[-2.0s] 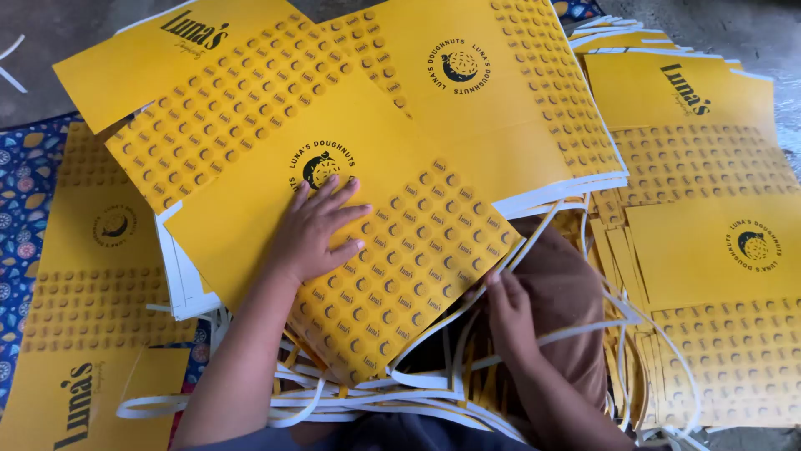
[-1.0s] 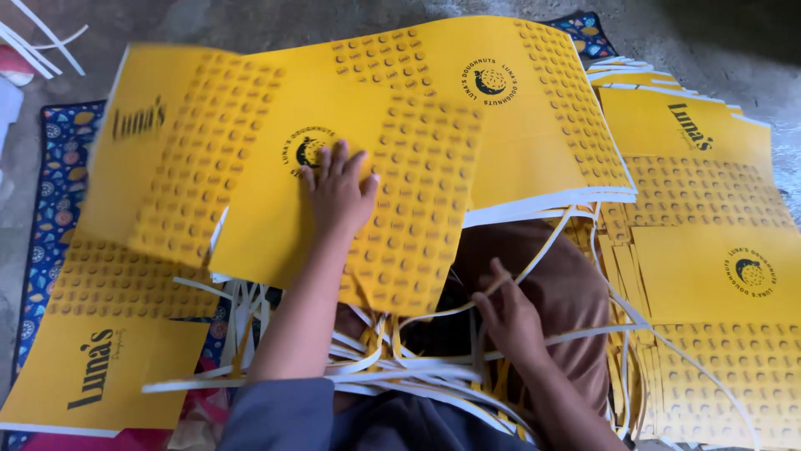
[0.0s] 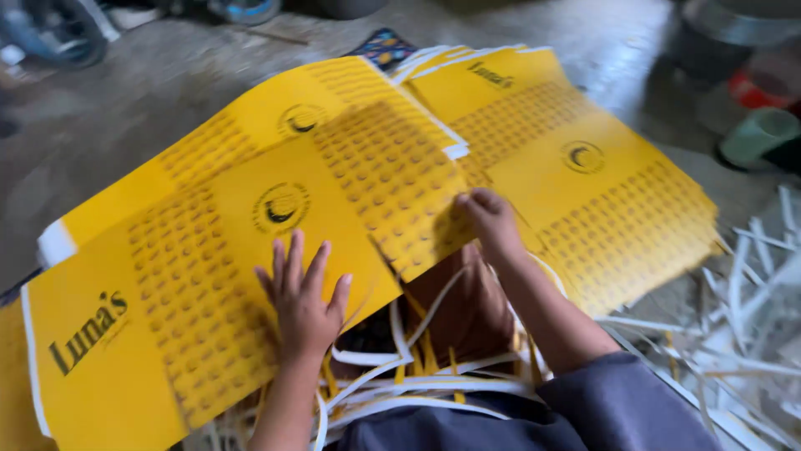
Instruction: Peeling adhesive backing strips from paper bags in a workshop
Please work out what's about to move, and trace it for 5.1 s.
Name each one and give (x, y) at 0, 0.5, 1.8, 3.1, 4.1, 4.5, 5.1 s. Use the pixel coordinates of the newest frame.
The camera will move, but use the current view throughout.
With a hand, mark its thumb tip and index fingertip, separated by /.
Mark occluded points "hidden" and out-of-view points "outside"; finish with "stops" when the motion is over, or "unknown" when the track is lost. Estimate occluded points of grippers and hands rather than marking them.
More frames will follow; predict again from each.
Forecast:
yellow Luna's paper bag sheet: (235, 261) (530, 149) (438, 147) stops
yellow Luna's paper bag sheet: (257, 132) (257, 132) (257, 132) (263, 177) (276, 180) (291, 175) (268, 186)
left hand: (346, 275)/(328, 245) (381, 246)/(371, 218) (202, 361)/(177, 345) (253, 310)/(209, 289) (267, 304)/(229, 290) (206, 336)/(165, 344) (194, 337)/(173, 331)
right hand: (459, 198)/(459, 205) (634, 281)/(632, 280) (295, 243)/(271, 229) (340, 199)/(320, 194) (324, 241)/(305, 238) (329, 243)/(308, 241) (319, 259)/(286, 246)

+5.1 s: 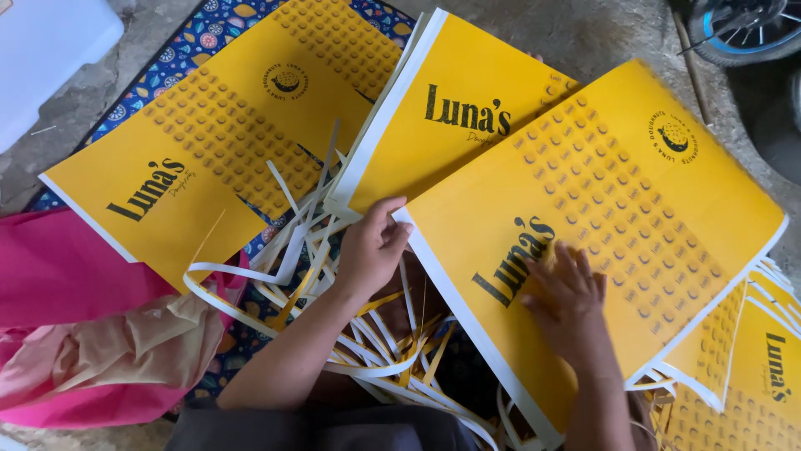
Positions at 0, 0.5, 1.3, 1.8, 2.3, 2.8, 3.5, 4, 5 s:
yellow Luna's paper bag sheet: (607, 232) (605, 241) (619, 232) (638, 246) (633, 242) (646, 246) (657, 251) (671, 249) (641, 273)
long white paper strip: (432, 269) (413, 266) (449, 292) (446, 264) (445, 264) (452, 274) (449, 277) (441, 277) (449, 322)
left hand: (409, 228)/(403, 200) (371, 228)/(376, 210) (448, 291)/(428, 238) (460, 303)/(437, 247) (442, 290)/(448, 253) (446, 297)/(454, 268) (455, 324)/(449, 272) (450, 322)/(445, 274) (449, 286)/(452, 241)
right hand: (526, 301)/(527, 263) (504, 272)/(512, 240) (546, 280)/(554, 252) (562, 287)/(570, 263) (561, 271)/(566, 250) (560, 267)/(567, 246) (568, 272)/(579, 245) (579, 267)/(591, 240) (518, 339)/(495, 343)

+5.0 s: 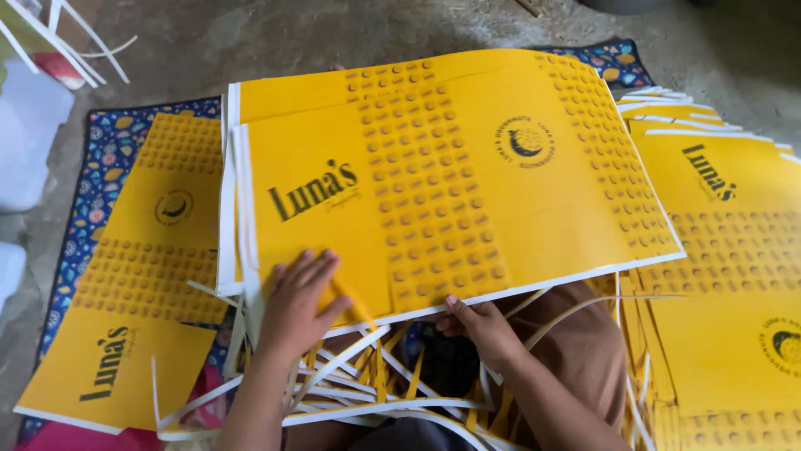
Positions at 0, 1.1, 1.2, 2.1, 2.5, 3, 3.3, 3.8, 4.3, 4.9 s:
yellow Luna's paper bag sheet: (463, 194) (450, 192) (451, 194) (440, 180) (444, 182) (417, 194) (414, 191) (413, 184) (357, 192) (349, 188)
long white paper strip: (388, 321) (406, 332) (407, 329) (412, 313) (418, 321) (450, 336) (468, 338) (462, 342) (503, 347) (493, 349)
left hand: (350, 294)/(338, 256) (416, 241)/(413, 208) (416, 242)/(412, 207) (421, 226)/(413, 199) (420, 225)/(412, 195) (368, 244)/(366, 212) (407, 232)/(393, 191) (421, 217)/(406, 178) (357, 229)/(348, 192) (471, 232)/(460, 189)
right hand: (450, 299)/(440, 314) (430, 321)/(422, 338) (432, 319)/(423, 334) (420, 305)/(417, 316) (427, 324)/(419, 333) (449, 317)/(439, 319) (441, 296)/(430, 303) (438, 317)/(430, 332) (497, 289)/(480, 295) (472, 292)/(455, 306)

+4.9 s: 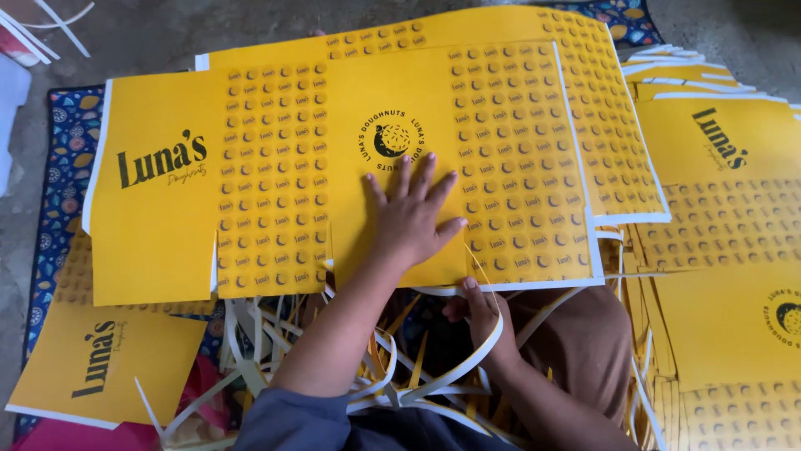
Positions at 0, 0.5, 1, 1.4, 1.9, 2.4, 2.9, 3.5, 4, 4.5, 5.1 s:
yellow Luna's paper bag sheet: (332, 173) (317, 168) (259, 176) (251, 175) (246, 173) (246, 194) (239, 190) (235, 218) (245, 230) (244, 224) (247, 233)
long white paper strip: (492, 336) (489, 341) (517, 346) (513, 351) (500, 339) (496, 354) (506, 358) (488, 350) (496, 333) (502, 337) (499, 326)
left hand: (466, 216)/(453, 168) (448, 213)/(439, 165) (392, 206)/(376, 172) (438, 199)/(422, 154) (429, 216)/(418, 169) (427, 272)/(412, 220) (427, 203)/(408, 163) (431, 250)/(418, 205) (431, 289)/(421, 240) (427, 290)/(423, 237) (418, 307)/(420, 259)
right hand: (469, 278)/(452, 292) (473, 290)/(452, 291) (484, 284)/(476, 304) (468, 293)/(460, 314) (478, 287)/(464, 284) (439, 302)/(442, 323) (444, 310)/(445, 329) (441, 294)/(443, 319) (466, 271)/(458, 296) (471, 285)/(474, 314) (494, 270)/(494, 293)

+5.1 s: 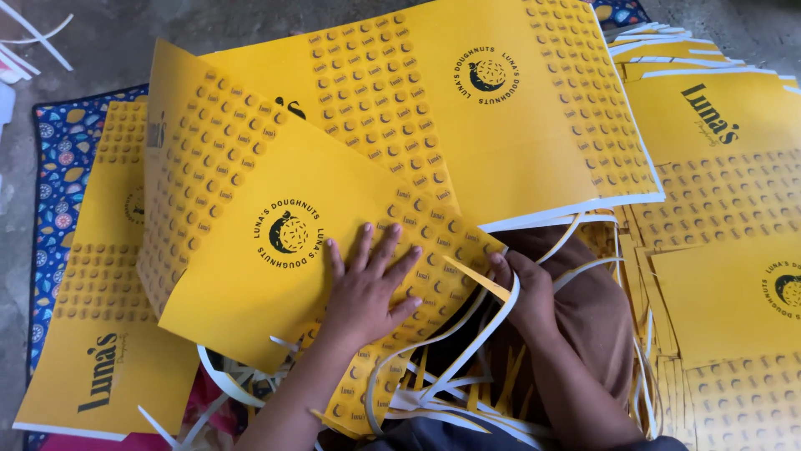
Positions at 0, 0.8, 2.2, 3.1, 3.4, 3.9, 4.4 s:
yellow Luna's paper bag sheet: (244, 228) (238, 222) outside outside (554, 59) stops
yellow Luna's paper bag sheet: (436, 125) (436, 125) (436, 125) (436, 125) (436, 125) (436, 125) (286, 136)
long white paper strip: (503, 311) (462, 347) hidden hidden hidden hidden hidden
left hand: (421, 296)/(420, 248) (402, 155)/(375, 123) (468, 269)/(472, 253) (329, 246)/(319, 226) (312, 247)/(285, 213) (321, 253)/(306, 218) (336, 241)/(321, 223)
right hand: (495, 255)/(496, 278) (511, 262)/(502, 254) (728, 374)/(727, 374) (695, 387)/(703, 378) (660, 290)/(684, 272) (403, 241)/(389, 206) (400, 241)/(377, 209)

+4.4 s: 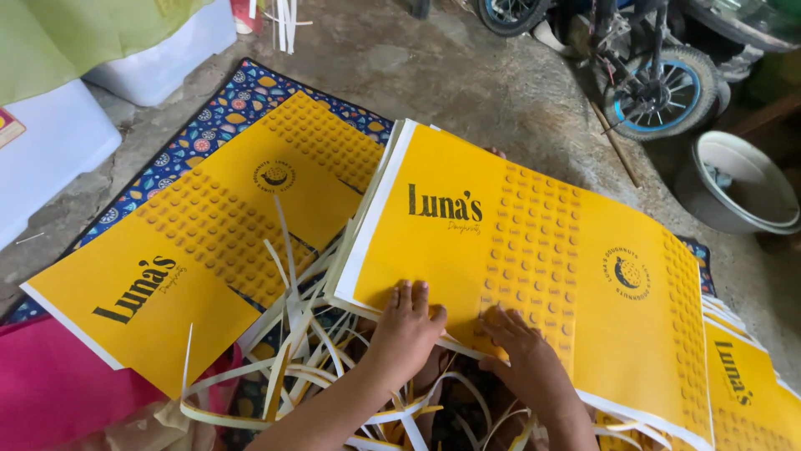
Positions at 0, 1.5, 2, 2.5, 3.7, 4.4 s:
yellow Luna's paper bag sheet: (544, 266) (550, 263) (594, 278) (607, 289) (591, 320) (594, 327)
long white paper strip: hidden hidden hidden (435, 303) (430, 291) (413, 290)
left hand: (442, 332)/(437, 308) (321, 257)/(334, 232) (440, 339)/(402, 283) (420, 239)/(414, 259) (430, 273)/(421, 260) (432, 305)/(420, 283)

